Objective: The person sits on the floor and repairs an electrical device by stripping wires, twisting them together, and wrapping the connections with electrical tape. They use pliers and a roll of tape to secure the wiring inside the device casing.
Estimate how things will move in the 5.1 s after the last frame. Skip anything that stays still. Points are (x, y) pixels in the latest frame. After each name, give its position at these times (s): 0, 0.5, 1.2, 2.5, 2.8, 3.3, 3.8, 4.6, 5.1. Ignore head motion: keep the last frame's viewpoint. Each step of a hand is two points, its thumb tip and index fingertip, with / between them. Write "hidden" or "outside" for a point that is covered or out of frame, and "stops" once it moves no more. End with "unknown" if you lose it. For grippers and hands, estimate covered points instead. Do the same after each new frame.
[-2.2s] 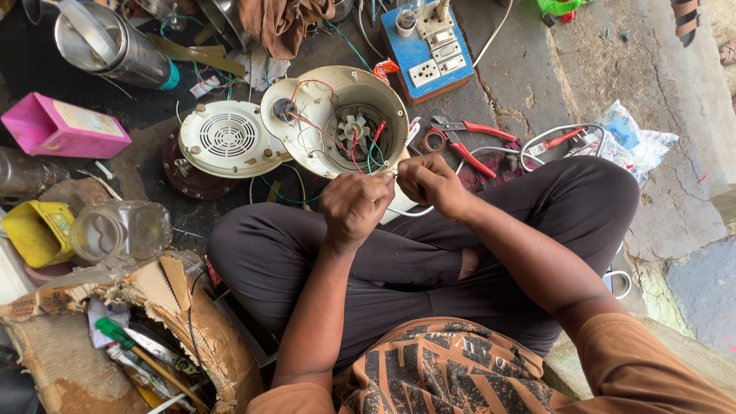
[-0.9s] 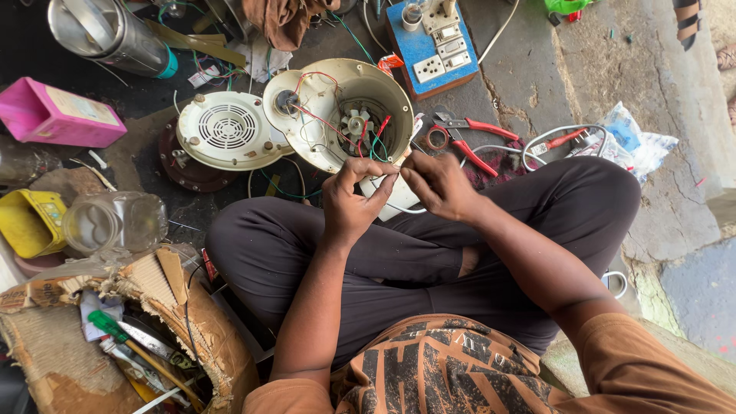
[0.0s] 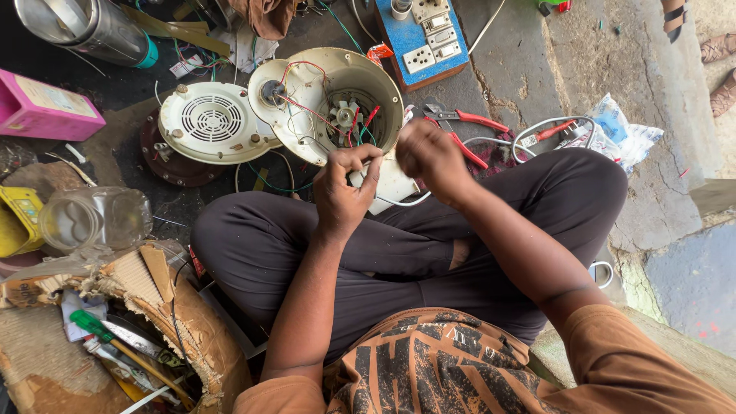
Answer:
left hand: (380, 158)/(356, 164) (375, 164)/(357, 149) (388, 166)/(381, 157) (400, 167)/(369, 145) (387, 176)/(369, 153) (378, 172)/(375, 161) (378, 171)/(375, 163) stops
right hand: (408, 127)/(406, 144) (438, 131)/(441, 108) (434, 129)/(435, 113) (398, 164)/(395, 159) (404, 154)/(402, 154) (403, 171)/(397, 164) stops

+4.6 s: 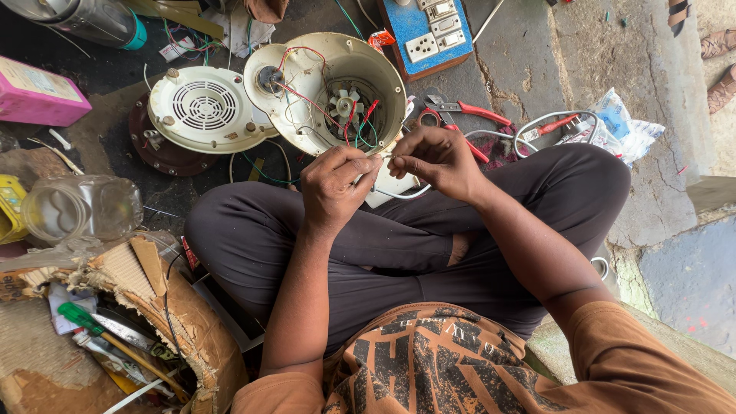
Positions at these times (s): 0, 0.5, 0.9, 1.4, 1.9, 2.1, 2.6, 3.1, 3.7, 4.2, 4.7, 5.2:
red-handled wire stripper pliers: (462, 110) (462, 110) (462, 110) (462, 110) (462, 110) (462, 110) (462, 110) (451, 113) (463, 111) (448, 106) (420, 136) (399, 185)
white power cord: (412, 195) (413, 196) (410, 195) (410, 196) (409, 195) (410, 197) (416, 194) (461, 134) stops
left hand: (379, 161)/(373, 163) (380, 164)/(374, 160) (378, 161)/(371, 168) (378, 161)/(369, 170) (383, 168)/(377, 160) (385, 168)/(377, 161) (383, 163)/(380, 145) (359, 148)/(355, 144) (357, 150)/(353, 138) (355, 154)/(352, 137) (381, 147)/(369, 104) (332, 137)/(329, 131)
right hand: (400, 162)/(397, 154) (401, 161)/(397, 157) (399, 165)/(397, 162) (396, 164)/(395, 162) (398, 163)/(396, 159) (398, 165)/(393, 161) (410, 148)/(408, 131) (438, 129)/(448, 101) (452, 110)/(462, 109) (455, 130)/(459, 108) (430, 165)/(431, 141) (419, 188)/(417, 162)

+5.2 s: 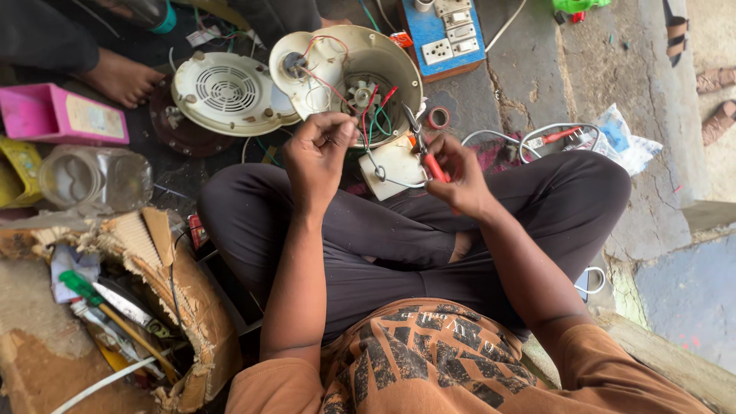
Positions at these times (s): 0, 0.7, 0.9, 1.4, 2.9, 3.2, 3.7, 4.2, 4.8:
red-handled wire stripper pliers: (425, 155) (387, 175) (383, 176) (386, 178) (391, 178) (391, 176) (401, 168) (408, 159) (410, 161)
left hand: (351, 125)/(349, 120) (354, 128)/(357, 122) (353, 131)/(357, 124) (355, 132)/(360, 123) (361, 136)/(368, 127) (359, 137)/(365, 129) (347, 129)/(351, 122) (365, 134)/(370, 128) (369, 136)/(375, 133)
right hand: (429, 185)/(429, 159) (385, 205)/(392, 184) (384, 205)/(394, 185) (387, 203)/(398, 184) (390, 206)/(404, 188) (393, 205)/(406, 186) (411, 197)/(418, 163) (417, 184)/(415, 133) (415, 181)/(415, 138)

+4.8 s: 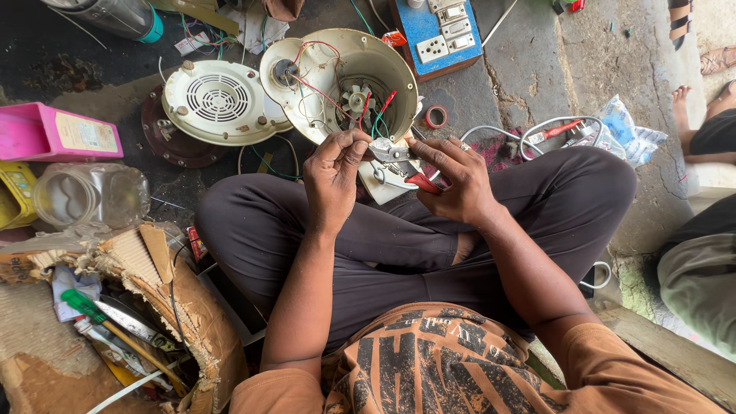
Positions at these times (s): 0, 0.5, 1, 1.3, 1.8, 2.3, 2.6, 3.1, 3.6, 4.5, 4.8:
red-handled wire stripper pliers: (407, 166) (411, 164) (410, 163) (411, 162) (413, 161) (413, 158) (413, 158) (416, 153) (465, 138) (471, 106) (471, 106)
white power cord: (476, 128) (478, 127) (476, 126) (477, 126) (477, 123) (481, 118) (481, 116) (482, 113) (492, 109) stops
left hand: (364, 141)/(370, 138) (365, 142)/(369, 138) (366, 145)/(371, 142) (366, 147)/(370, 143) (365, 146)/(368, 139) (366, 145)/(371, 138) (368, 146)/(371, 141) (361, 138)/(367, 134) (353, 137)/(354, 124) (373, 147)/(341, 153) (369, 146)/(357, 145)
right hand: (413, 183)/(411, 141) (416, 182)/(413, 141) (422, 187)/(413, 145) (420, 184)/(414, 146) (421, 180)/(413, 144) (421, 184)/(414, 142) (421, 185)/(414, 143) (427, 184)/(418, 135) (462, 156)/(475, 117) (393, 160)/(396, 157) (397, 158)/(400, 153)

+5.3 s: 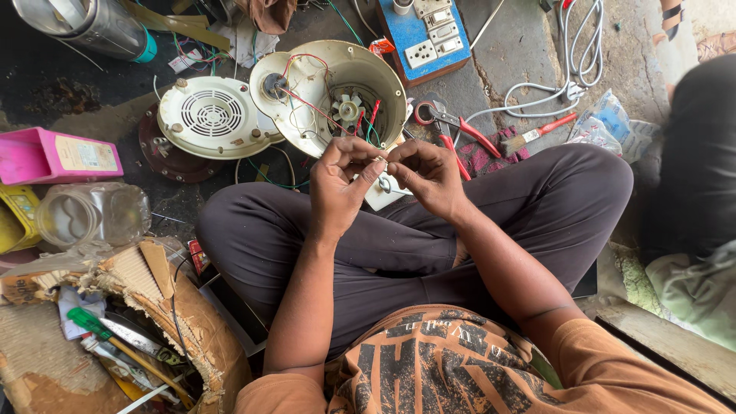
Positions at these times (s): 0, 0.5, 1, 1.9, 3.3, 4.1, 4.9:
white power cord: (483, 112) (434, 183) (420, 188) (374, 118) (356, 127) (354, 138) (356, 149)
red and green motor wires: (367, 124) (380, 115) (369, 119) (328, 115) (328, 133) (327, 120) (320, 123)
left hand: (383, 163)/(370, 150) (295, 140)/(284, 138) (394, 154)/(384, 147) (339, 143)/(331, 146) (338, 158)/(332, 129) (350, 172)/(343, 115) (356, 170)/(349, 141)
right hand: (392, 169)/(392, 164) (434, 130)/(437, 127) (404, 145)/(408, 136) (416, 126)/(412, 122) (378, 136)/(375, 106) (378, 129)/(376, 129) (365, 161)/(361, 147)

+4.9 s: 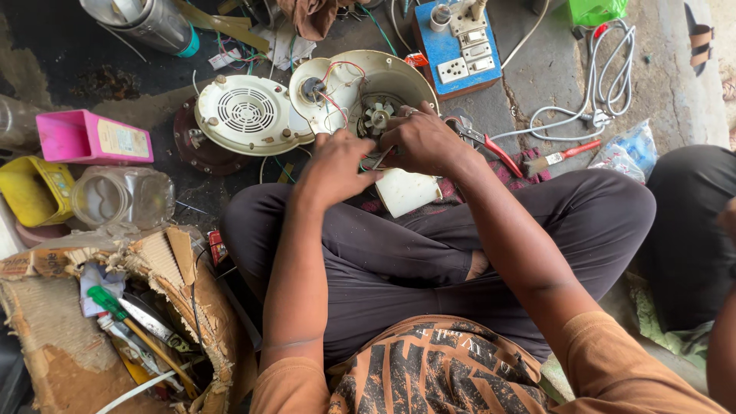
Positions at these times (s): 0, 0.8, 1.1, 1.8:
white power cord: (382, 156) (408, 124) stops
red and green motor wires: (350, 129) (360, 146) stops
small white plastic container: (407, 191) (407, 191) (407, 191) (408, 206)
left hand: (380, 177)/(375, 149) (207, 105)/(201, 102) (325, 104)/(313, 94) (338, 121)/(317, 66)
right hand: (388, 169)/(385, 155) (514, 77)/(525, 52) (443, 211)/(442, 197) (429, 235)/(407, 176)

